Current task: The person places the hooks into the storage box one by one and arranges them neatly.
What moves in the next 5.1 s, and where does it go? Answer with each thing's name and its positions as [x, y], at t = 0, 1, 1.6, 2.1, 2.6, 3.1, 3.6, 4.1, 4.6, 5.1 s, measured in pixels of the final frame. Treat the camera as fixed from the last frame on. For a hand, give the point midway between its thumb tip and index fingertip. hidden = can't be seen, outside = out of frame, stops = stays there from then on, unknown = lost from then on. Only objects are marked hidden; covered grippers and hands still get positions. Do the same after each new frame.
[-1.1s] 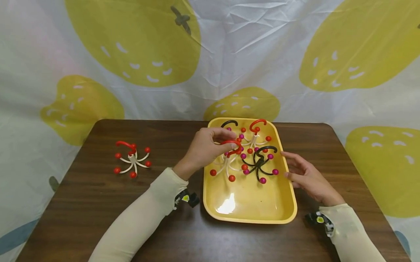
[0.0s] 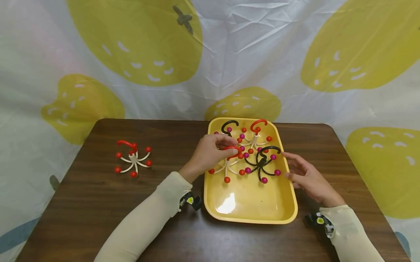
left hand: [239, 147] [232, 144] [225, 141] [212, 140] [197, 137] [170, 134] [148, 131] [131, 131] [137, 139] [134, 139]

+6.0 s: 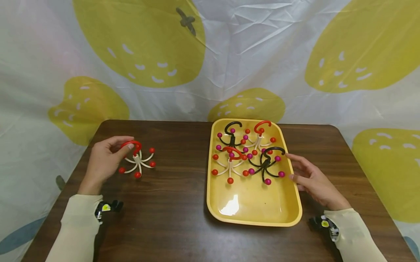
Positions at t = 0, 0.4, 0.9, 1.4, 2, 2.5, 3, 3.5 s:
white multi-prong hook with red hanger and red ball tips: [137, 159] [138, 160] [142, 158] [151, 158] [172, 159] [191, 162] [215, 174] [237, 183]
left hand: [141, 140] [141, 140] [143, 138] [152, 137] [173, 137] [198, 141] [226, 155] [248, 164]

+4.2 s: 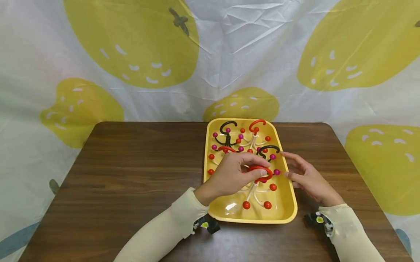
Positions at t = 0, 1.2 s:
white multi-prong hook with red hanger and red ball tips: [255, 186] [262, 197]
left hand: [267, 167] [277, 179]

